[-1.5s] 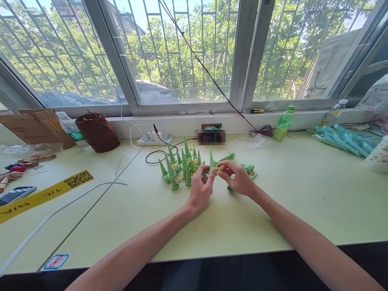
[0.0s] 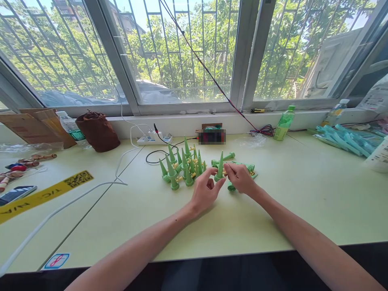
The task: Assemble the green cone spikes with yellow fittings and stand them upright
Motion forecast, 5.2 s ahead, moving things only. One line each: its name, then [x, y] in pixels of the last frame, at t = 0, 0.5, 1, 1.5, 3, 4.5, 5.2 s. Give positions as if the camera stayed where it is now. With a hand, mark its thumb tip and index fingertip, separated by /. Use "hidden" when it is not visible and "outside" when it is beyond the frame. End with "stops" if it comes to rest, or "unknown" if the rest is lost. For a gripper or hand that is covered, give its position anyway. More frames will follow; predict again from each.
green cone spike: [221, 167] [218, 163] [213, 162] [216, 163] [211, 162] [221, 166] [215, 163]
left hand: [224, 179]/[220, 175] [221, 176]/[216, 173] [220, 174]/[215, 174] [220, 175]/[215, 172] [217, 170]/[213, 173] [224, 179]/[219, 176] [221, 175]/[216, 176]
right hand: [224, 165]/[230, 177] [223, 165]/[223, 172] [221, 169]/[220, 168] [221, 167]/[223, 174] [220, 170]/[219, 170] [224, 164]/[228, 176] [220, 170]/[219, 170]

